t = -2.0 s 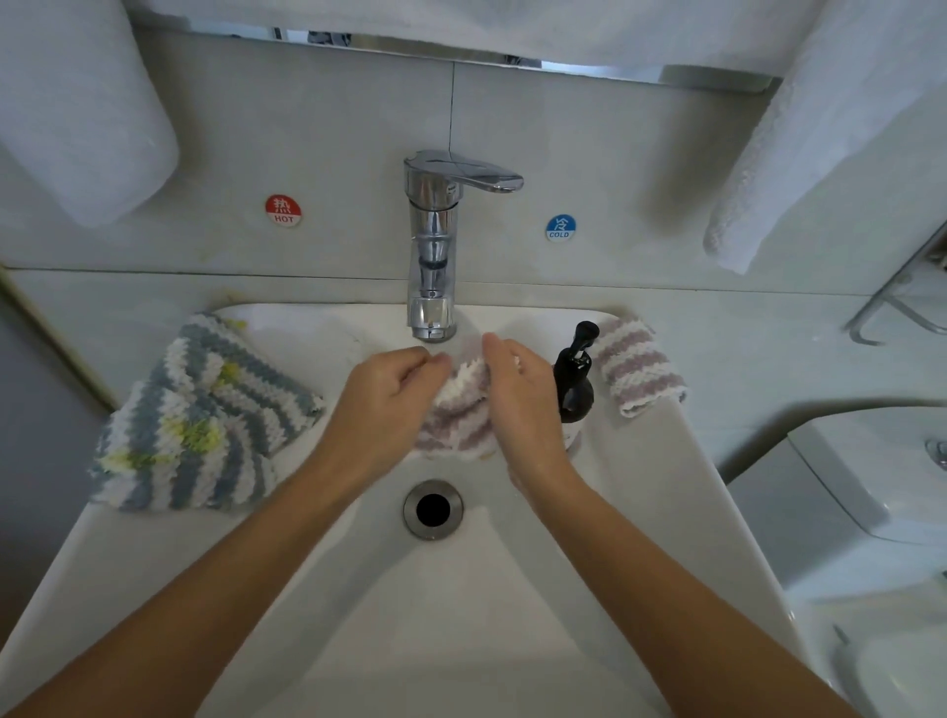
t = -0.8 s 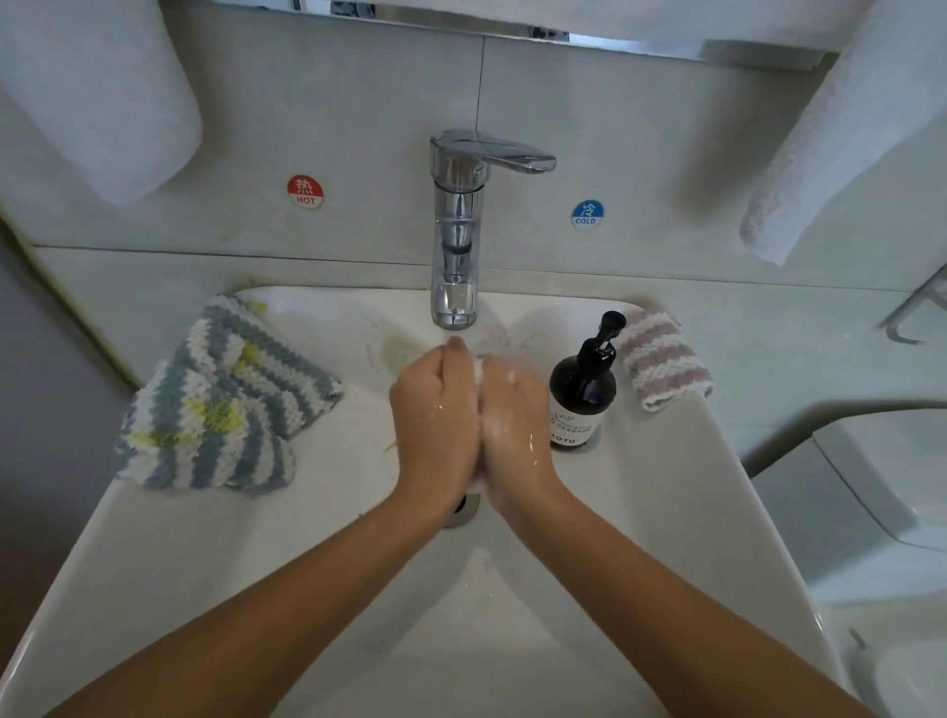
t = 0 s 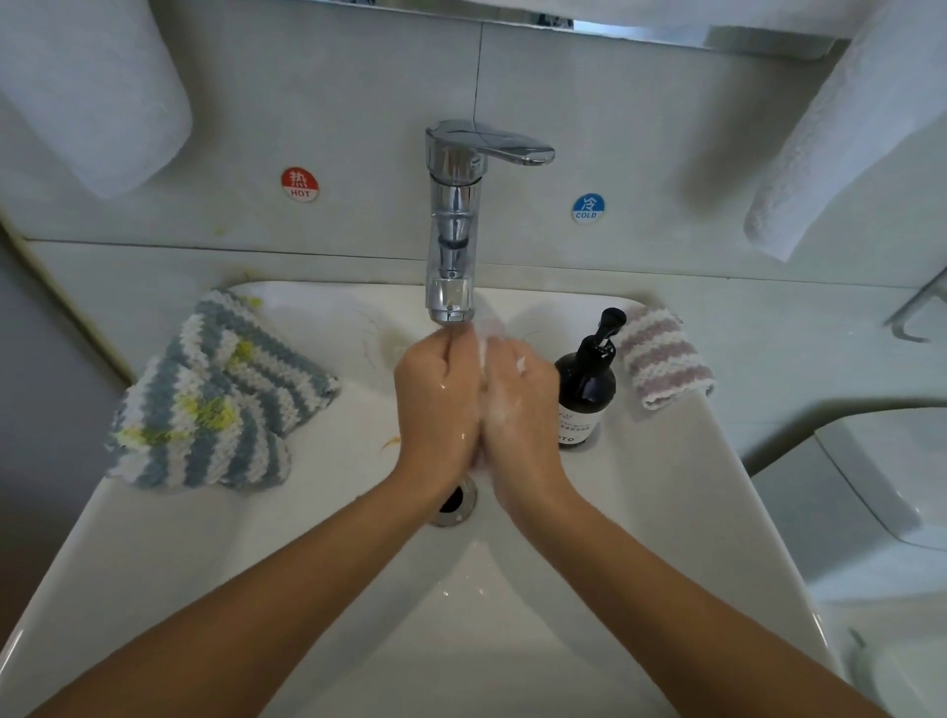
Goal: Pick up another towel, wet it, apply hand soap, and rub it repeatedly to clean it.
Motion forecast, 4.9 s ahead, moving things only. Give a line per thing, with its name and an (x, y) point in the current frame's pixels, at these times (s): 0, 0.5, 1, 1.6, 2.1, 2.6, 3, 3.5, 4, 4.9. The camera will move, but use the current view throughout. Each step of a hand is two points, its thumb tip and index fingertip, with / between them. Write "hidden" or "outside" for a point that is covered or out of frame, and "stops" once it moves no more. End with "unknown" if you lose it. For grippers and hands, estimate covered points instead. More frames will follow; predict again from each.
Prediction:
mauve and white striped towel: (482, 415) (489, 391) (449, 409) (446, 415) (450, 394) (460, 376) (468, 371) hidden hidden (468, 393)
left hand: (458, 320)/(478, 374) (468, 328)/(461, 379) (445, 413)/(465, 372) (435, 412)/(406, 411) (439, 428)/(423, 430) (450, 404)/(435, 388) (443, 346)/(434, 363) (445, 338)/(453, 381) (482, 365)/(494, 388) (444, 335)/(463, 384)
right hand: (479, 345)/(489, 385) (496, 338)/(508, 365) (473, 427)/(508, 424) (440, 446)/(462, 433) (486, 413)/(484, 411) (488, 341)/(475, 381) (497, 361)/(506, 365) (459, 368)/(456, 399) (475, 369)/(467, 387) (479, 350)/(464, 392)

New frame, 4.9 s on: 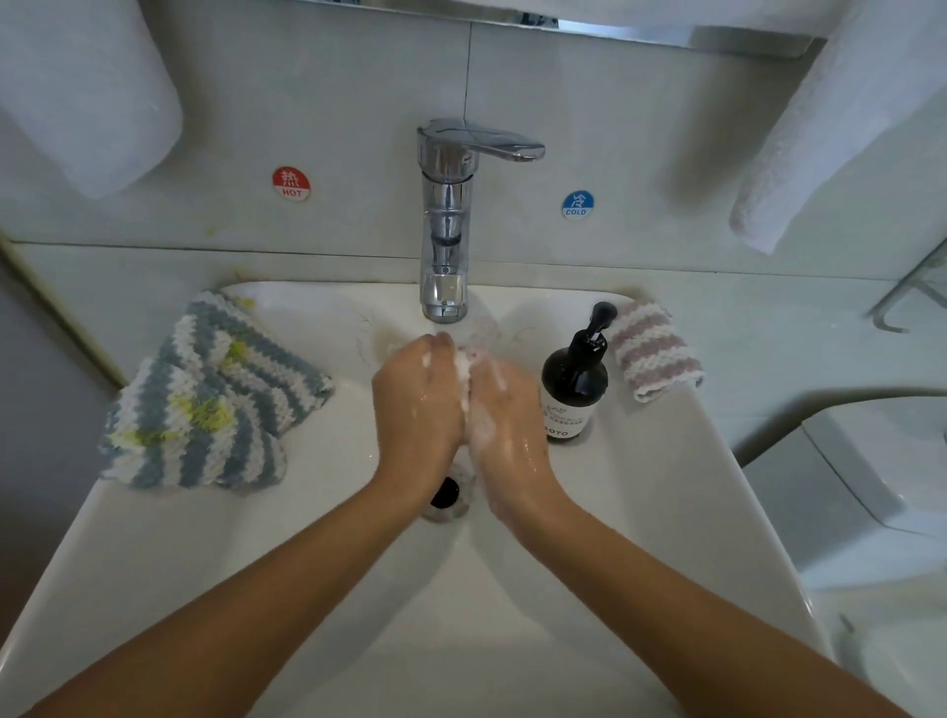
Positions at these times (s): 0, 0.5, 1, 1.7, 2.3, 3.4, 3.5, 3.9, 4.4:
mauve and white striped towel: (463, 388) (465, 388) (467, 387) (471, 398) (457, 394) (473, 374) (480, 376) (474, 391) (452, 370)
left hand: (438, 332)/(459, 379) (471, 350)/(486, 409) (445, 327)/(441, 369) (454, 334)/(468, 380) (429, 323)/(442, 377) (484, 329)/(491, 373) (481, 329)/(487, 395) (451, 334)/(468, 404) (456, 330)/(447, 335)
right hand: (474, 346)/(459, 386) (481, 331)/(478, 369) (462, 370)/(489, 388) (476, 322)/(460, 380) (459, 367)/(471, 406) (497, 313)/(493, 365) (489, 332)/(492, 375) (468, 353)/(470, 386) (456, 353)/(450, 361)

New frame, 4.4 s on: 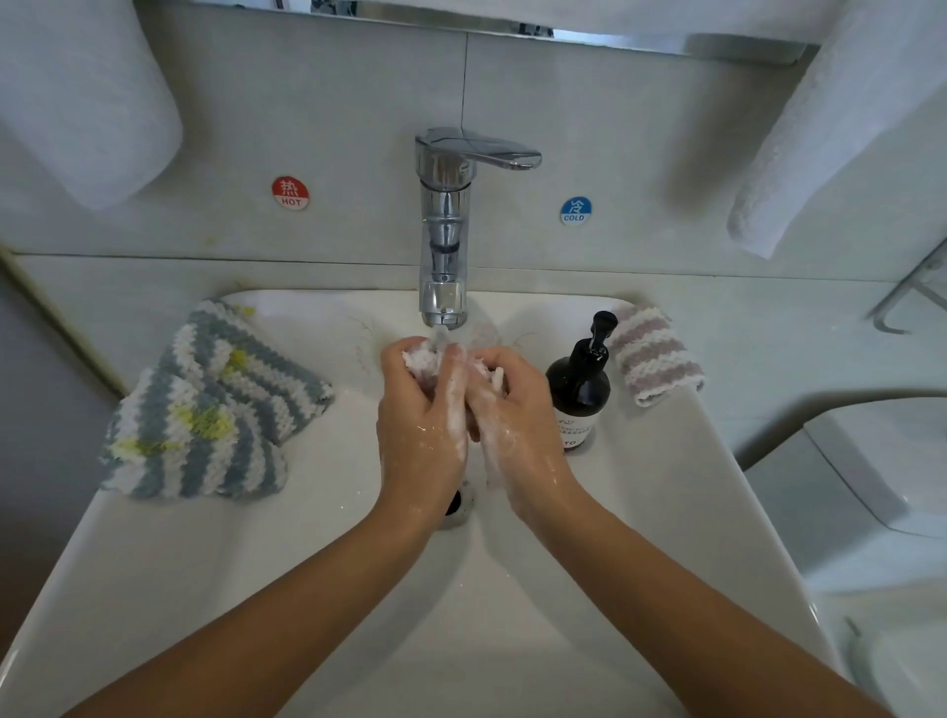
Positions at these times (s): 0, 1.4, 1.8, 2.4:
left hand: (455, 337)/(446, 342) (454, 345)/(465, 323) (436, 347)/(446, 328) (444, 344)/(466, 353)
right hand: (455, 360)/(449, 368) (457, 349)/(441, 328) unknown

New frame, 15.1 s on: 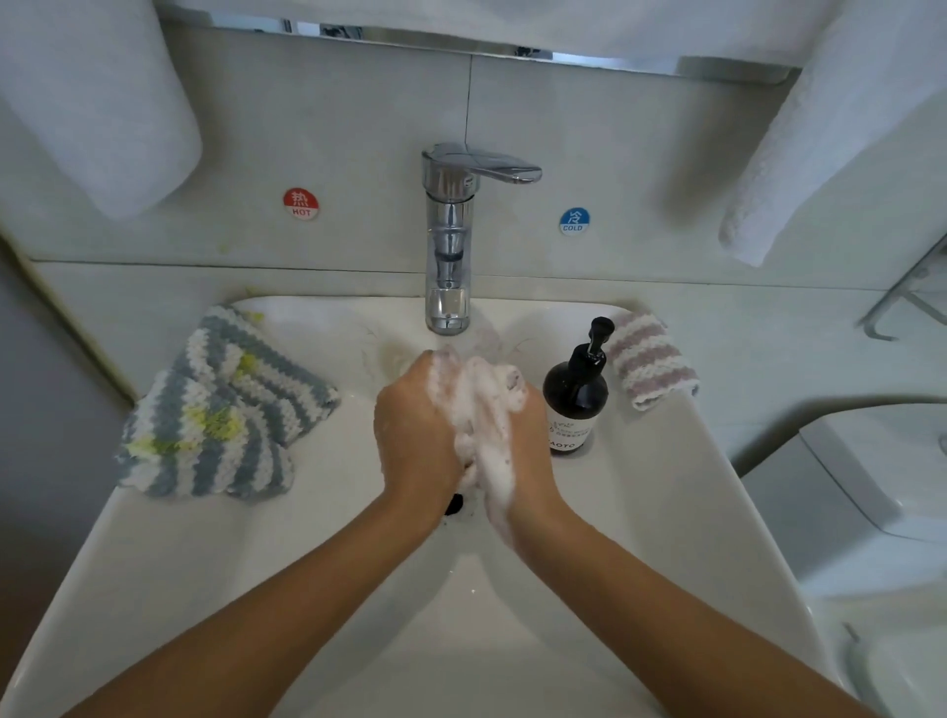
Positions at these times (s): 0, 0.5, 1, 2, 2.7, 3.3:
mauve and white striped towel: (473, 407) (470, 408) (467, 409) (462, 381) (468, 398) (479, 389)

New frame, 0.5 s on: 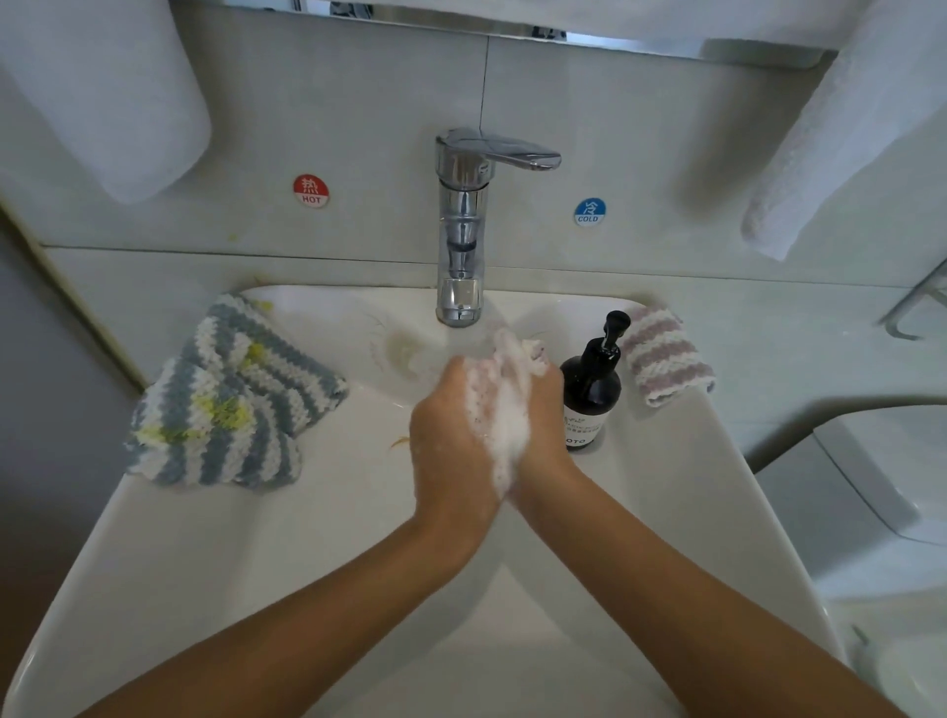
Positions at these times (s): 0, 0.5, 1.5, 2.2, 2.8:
mauve and white striped towel: (481, 402) (478, 403) (473, 374) (478, 391) (490, 382)

